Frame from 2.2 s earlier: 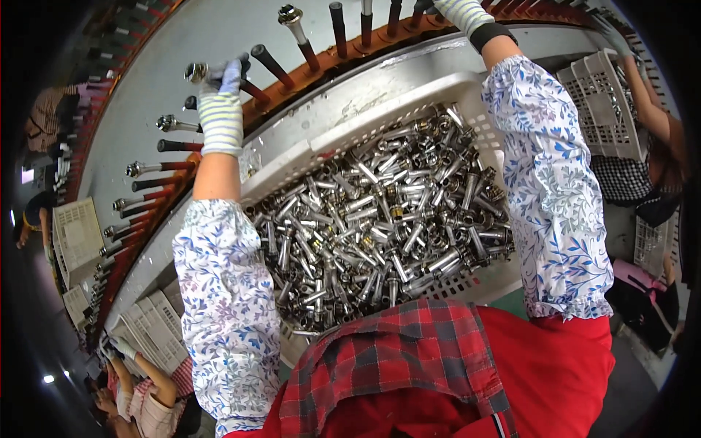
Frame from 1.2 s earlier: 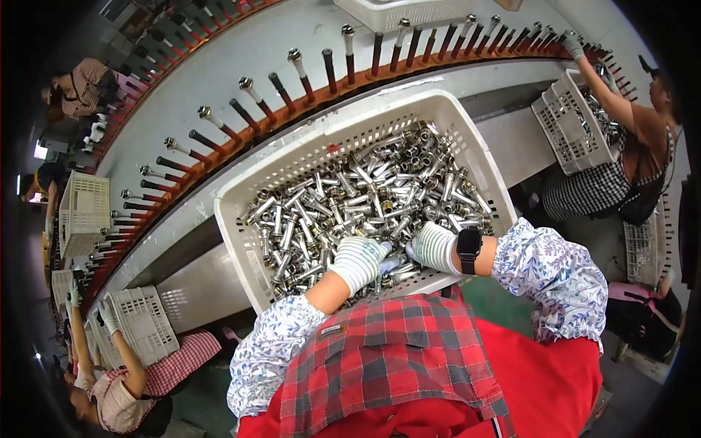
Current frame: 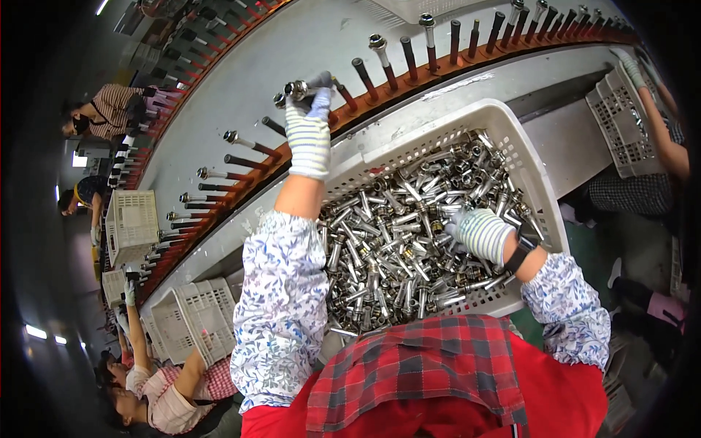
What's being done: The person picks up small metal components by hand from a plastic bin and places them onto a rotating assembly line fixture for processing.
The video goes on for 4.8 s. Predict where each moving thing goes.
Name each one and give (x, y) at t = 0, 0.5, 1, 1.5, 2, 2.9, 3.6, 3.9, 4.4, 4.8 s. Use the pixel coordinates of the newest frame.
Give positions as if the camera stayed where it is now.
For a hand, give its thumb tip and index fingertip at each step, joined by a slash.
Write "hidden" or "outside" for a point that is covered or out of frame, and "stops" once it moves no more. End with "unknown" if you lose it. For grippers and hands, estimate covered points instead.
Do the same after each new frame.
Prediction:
white plastic bin of metal parts: (416, 230) (416, 230) (416, 230) (416, 230) (416, 230) (412, 239) (510, 203) (555, 171) (519, 167) (519, 167)
chrome flanged tubes: (303, 91) (268, 117) hidden hidden hidden hidden hidden hidden hidden hidden
bunch of chrome flanged tubes: (453, 222) (440, 215) (435, 181) (520, 40) (395, 34) (466, 28) hidden hidden hidden hidden
chrome flanged tube: hidden hidden (409, 187) (298, 108) (231, 152) hidden hidden hidden hidden hidden
left hand: (327, 87)/(321, 78) (283, 122)/(276, 114) (427, 199)/(419, 174) (313, 104)/(309, 97) (243, 139)/(242, 132) (271, 264)/(262, 247) (401, 204)/(370, 185) (497, 157)/(466, 131) (527, 205)/(523, 202) (517, 196)/(508, 194)
right hand: (456, 238)/(458, 229) (436, 224)/(430, 216) (426, 199)/(419, 181) (489, 44)/(482, 34) (376, 56)/(381, 51) (434, 38)/(432, 39) (520, 127)/(508, 112) (547, 177)/(540, 168) (553, 182)/(545, 174) (586, 203)/(575, 183)

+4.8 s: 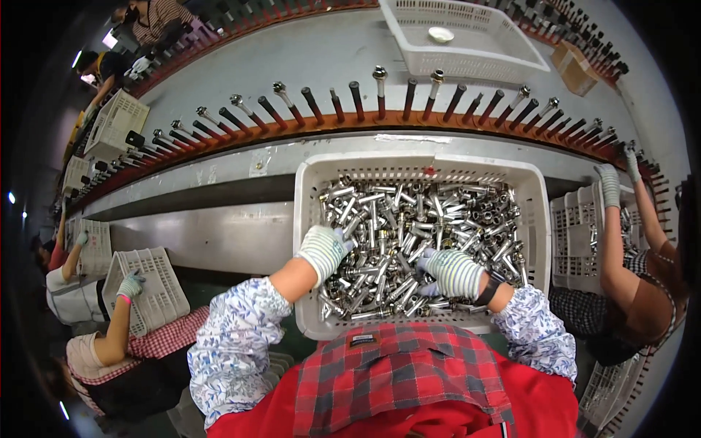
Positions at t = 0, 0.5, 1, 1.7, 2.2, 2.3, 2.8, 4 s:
chrome flanged tube: hidden (348, 205) (199, 110) hidden hidden hidden hidden hidden
chrome flanged tube: hidden (406, 282) (370, 74) (372, 95) hidden hidden hidden hidden
chrome flanged tube: hidden hidden hidden hidden hidden (484, 207) (497, 101) hidden
chrome flanged tube: hidden hidden hidden hidden hidden hidden (526, 217) (571, 157)
left hand: (343, 245)/(341, 241) (330, 239)/(323, 234) (217, 112)/(210, 104) (280, 123)/(265, 116) (471, 219)/(464, 215) (480, 228)/(474, 217) (503, 114)/(494, 97) (516, 106)/(513, 99)
right hand: (420, 292)/(424, 267) (404, 292)/(403, 274) (355, 72)/(360, 70) (377, 117)/(379, 107) (485, 220)/(482, 214) (493, 222)/(491, 220) (527, 222)/(524, 214) (564, 148)/(552, 147)

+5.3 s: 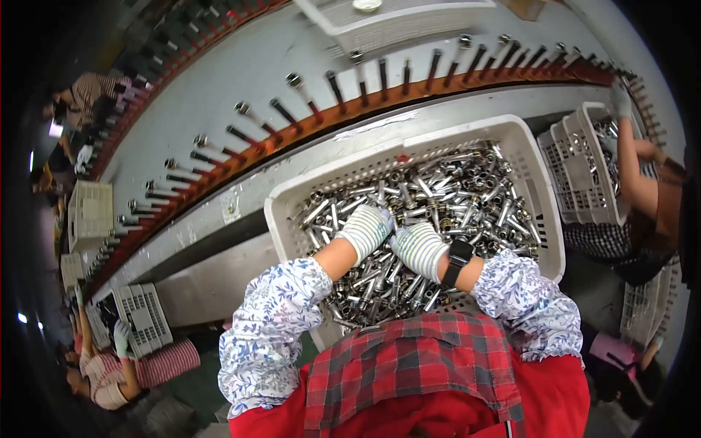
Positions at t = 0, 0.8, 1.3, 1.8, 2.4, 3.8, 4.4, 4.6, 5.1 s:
chrome flanged tube: hidden (314, 59) (261, 103) hidden hidden hidden hidden hidden hidden
chrome flanged tube: hidden (506, 55) (410, 46) hidden hidden hidden hidden hidden hidden
chrome flanged tube: hidden hidden hidden hidden (429, 241) (331, 42) hidden hidden hidden
chrome flanged tubes: hidden hidden hidden hidden hidden (559, 127) (567, 124) (552, 96) (406, 35)
chrome flanged tube: hidden hidden hidden hidden hidden hidden (551, 143) (465, 91) (252, 97)
left hand: (380, 224)/(379, 221) (328, 64)/(323, 61) (286, 110)/(270, 103) (412, 215)/(412, 207) (432, 240)/(430, 228) (357, 43)/(345, 45) (566, 139)/(556, 144) (491, 87)/(483, 91) (264, 95)/(263, 92)
right hand: (402, 243)/(402, 242) (486, 49)/(481, 49) (413, 63)/(414, 55) (445, 217)/(436, 206) (515, 233)/(514, 222) (572, 125)/(559, 121) (578, 145)/(572, 128) (555, 106)/(556, 88) (397, 24)/(398, 26)

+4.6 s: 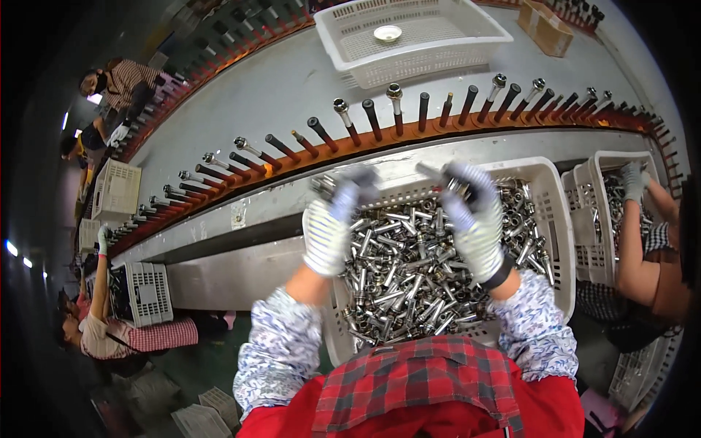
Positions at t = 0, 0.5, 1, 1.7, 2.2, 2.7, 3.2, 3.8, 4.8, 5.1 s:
chrome flanged tubes: (444, 180) (348, 99) hidden hidden hidden hidden hidden hidden hidden hidden
chrome flanged tube: (329, 186) (233, 150) hidden hidden hidden hidden hidden hidden hidden hidden
chrome flanged tube: hidden hidden hidden hidden (328, 174) (259, 140) hidden hidden hidden hidden
chrome flanged tube: hidden hidden hidden hidden hidden (391, 222) (406, 170) (475, 78) hidden hidden
chrome flanged tube: hidden hidden hidden hidden hidden hidden (366, 159) (298, 112) hidden hidden
left hand: (353, 182)/(367, 177) (242, 148)/(243, 145) (319, 235)/(325, 221) (385, 244)/(385, 236) (305, 177)/(322, 175) (275, 144)/(271, 136) (378, 168)/(375, 151) (318, 109)/(316, 107) (390, 279)/(390, 274) (414, 292)/(411, 286)
right hand: (446, 192)/(454, 168) (337, 90)/(344, 89) (343, 217)/(328, 208) (410, 241)/(410, 239) (397, 251)/(401, 241) (388, 226)/(379, 223) (383, 180)/(378, 169) (455, 81)/(451, 77) (427, 294)/(405, 269) (454, 324)/(423, 308)

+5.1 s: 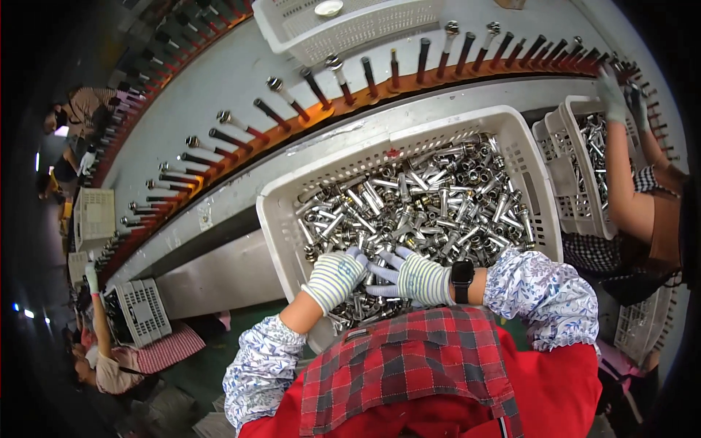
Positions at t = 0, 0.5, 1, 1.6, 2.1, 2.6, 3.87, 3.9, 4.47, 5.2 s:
bunch of chrome flanged tubes: hidden hidden (391, 186) (254, 255) (245, 293) (181, 276) (174, 204) (174, 208) (173, 205) (175, 144)
chrome flanged tube: hidden hidden hidden (240, 263) (123, 208) (122, 220) hidden hidden hidden hidden
chrome flanged tubes: hidden hidden hidden hidden hidden hidden hidden hidden (120, 200) (145, 225)
left hand: (361, 269)/(356, 263) (362, 273)/(361, 261) (322, 247)/(328, 238) (239, 273)/(236, 265) (127, 202)/(126, 197) (129, 218)/(128, 217) (141, 212)/(140, 202) (145, 217)/(143, 202) (128, 195)/(128, 188) (139, 221)/(149, 209)
right hand: (413, 300)/(370, 286) (401, 282)/(396, 279) (373, 201)/(374, 202) (243, 218)/(246, 229) (244, 268)/(247, 265) (178, 247)/(179, 249) (164, 216)/(170, 210) (165, 218)/(172, 211) (161, 210)/(174, 209) (165, 151)/(178, 146)

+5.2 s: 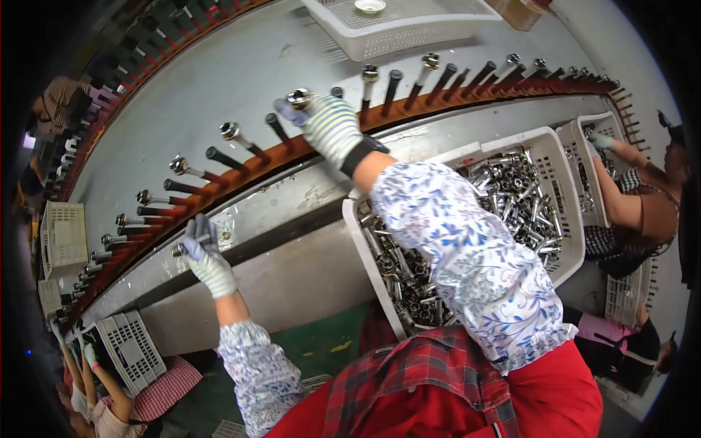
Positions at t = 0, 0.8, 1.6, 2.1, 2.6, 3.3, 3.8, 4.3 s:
chrome flanged tubes: (188, 247) (434, 68) (359, 116) hidden hidden hidden hidden hidden
chrome flanged tube: hidden hidden hidden hidden (528, 218) (231, 152) hidden hidden
chrome flanged tube: hidden hidden hidden (549, 196) (594, 142) (435, 85) hidden hidden
left hand: (182, 240)/(190, 219) (451, 75)/(445, 69) (384, 115)/(367, 110) (509, 237)/(499, 234) (538, 222)/(515, 210) (255, 156)/(246, 155) (486, 262)/(477, 252) (550, 261)/(548, 252)
right hand: (281, 109)/(298, 107) (565, 237)/(563, 225) (542, 191)/(538, 188) (550, 208)/(543, 186) (591, 143)/(573, 138) (433, 105)/(430, 95) (487, 246)/(474, 241) (575, 222)/(572, 206)

